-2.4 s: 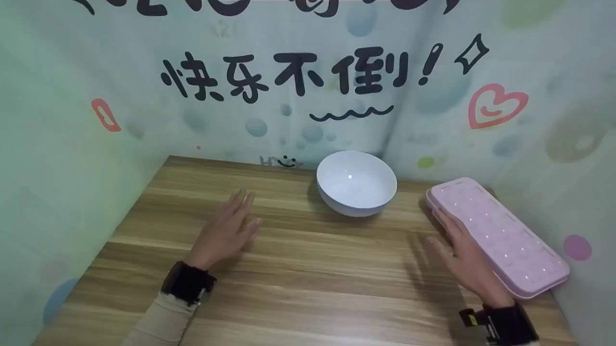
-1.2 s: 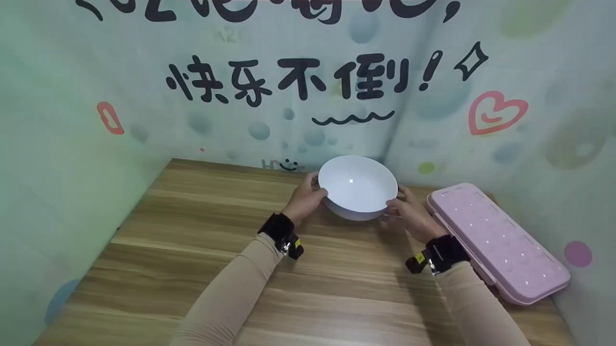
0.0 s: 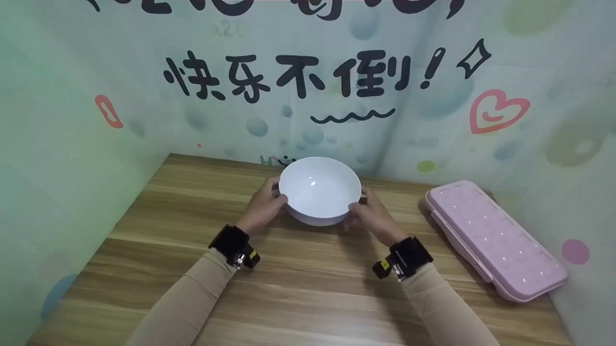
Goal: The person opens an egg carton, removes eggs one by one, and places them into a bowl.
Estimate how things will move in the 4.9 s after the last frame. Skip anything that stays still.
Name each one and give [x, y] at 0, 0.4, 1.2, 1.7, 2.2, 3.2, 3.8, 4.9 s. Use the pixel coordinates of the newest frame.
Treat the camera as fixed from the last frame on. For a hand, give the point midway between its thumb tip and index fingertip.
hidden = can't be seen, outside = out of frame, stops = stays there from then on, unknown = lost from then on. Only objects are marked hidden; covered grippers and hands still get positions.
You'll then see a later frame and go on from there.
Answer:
white bowl: [320, 190] [298, 194] [274, 201] [269, 200] stops
pink plastic egg carton: [496, 239] [496, 239] [496, 239] [496, 239] [496, 239] [496, 239] [495, 242] [462, 234]
left hand: [283, 181] [262, 186] [234, 193] [229, 189] [229, 185] [368, 210] [380, 217] [363, 209]
right hand: [351, 191] [331, 195] [306, 202] [301, 201] [327, 200] [545, 246] [546, 270] [516, 249]

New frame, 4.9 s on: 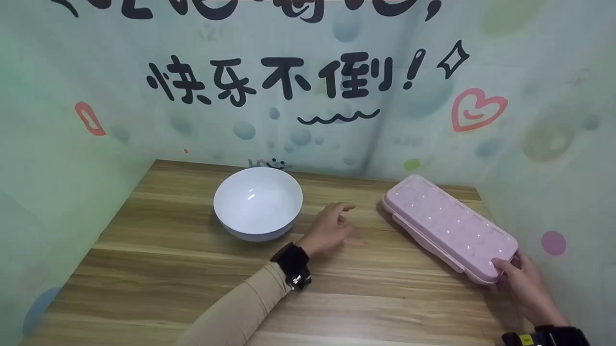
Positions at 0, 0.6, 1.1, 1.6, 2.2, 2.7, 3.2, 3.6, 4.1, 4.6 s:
pink plastic egg carton: [449, 229] [417, 226] [395, 220] [383, 214] [378, 211] stops
left hand: [352, 209] [347, 201] [338, 198] [329, 203] [326, 206] [326, 204] [327, 200] [345, 216] [353, 215] [353, 210]
right hand: [501, 242] [472, 230] [447, 218] [436, 205] [428, 197] [427, 194] [424, 190] [389, 206] [396, 221] [395, 216]

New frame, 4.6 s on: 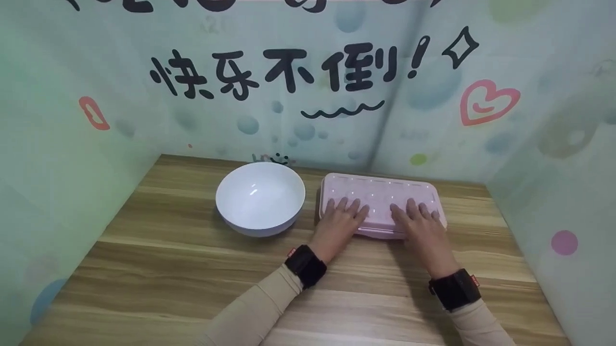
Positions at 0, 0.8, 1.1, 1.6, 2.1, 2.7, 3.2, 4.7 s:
left hand: [357, 207] [357, 204] [358, 202] [360, 200] [360, 205] [340, 202] [329, 195] [332, 207]
right hand: [400, 212] [394, 204] [393, 203] [392, 201] [393, 204] [390, 207] [388, 207] [421, 188]

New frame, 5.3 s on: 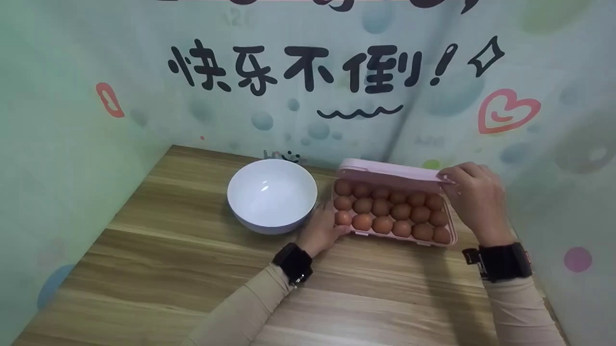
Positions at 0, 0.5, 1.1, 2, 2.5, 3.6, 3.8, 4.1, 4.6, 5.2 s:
pink plastic egg carton: [394, 203] [393, 194] [394, 189] [395, 188] [395, 186] stops
left hand: [341, 209] [340, 207] [341, 206] [340, 209] [342, 206] [334, 186] [320, 189] [310, 195] stops
right hand: [439, 173] [437, 148] [443, 138] [439, 138] [440, 137] [418, 178] [404, 186] [374, 196] [341, 208] [342, 208]

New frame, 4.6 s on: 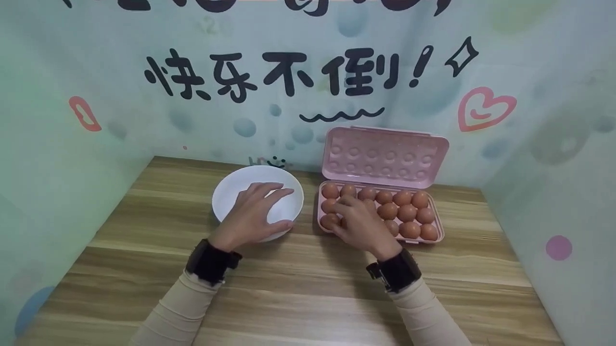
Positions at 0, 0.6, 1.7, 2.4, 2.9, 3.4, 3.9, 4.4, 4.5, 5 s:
brown egg: [329, 222] [329, 222] [336, 195] [314, 190] [271, 193] [255, 206] [248, 215] stops
left hand: [291, 201] [291, 201] [335, 189] [317, 186] [276, 189] [255, 202] [248, 207] [248, 211] [247, 211] [279, 195]
right hand: [326, 212] [327, 212] [342, 184] [343, 184] [345, 188] [344, 193] [346, 199] [344, 204] stops

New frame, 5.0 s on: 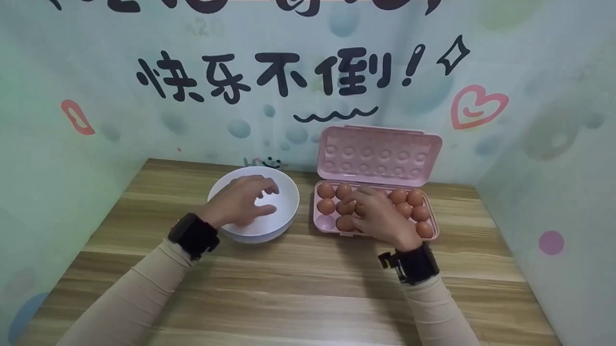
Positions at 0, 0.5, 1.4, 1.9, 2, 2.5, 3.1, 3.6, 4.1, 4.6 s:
brown egg: [345, 223] [345, 223] [345, 221] [350, 195] [349, 194] [345, 196] [336, 199] [297, 190] [268, 203] [261, 216]
left hand: [274, 196] [312, 208] [323, 212] [330, 194] [332, 191] [341, 189] [337, 191] [297, 184] [267, 199] [258, 209]
right hand: [341, 208] [343, 211] [342, 211] [349, 187] [349, 185] [345, 187] [345, 187] [358, 195] [362, 202] [362, 203]

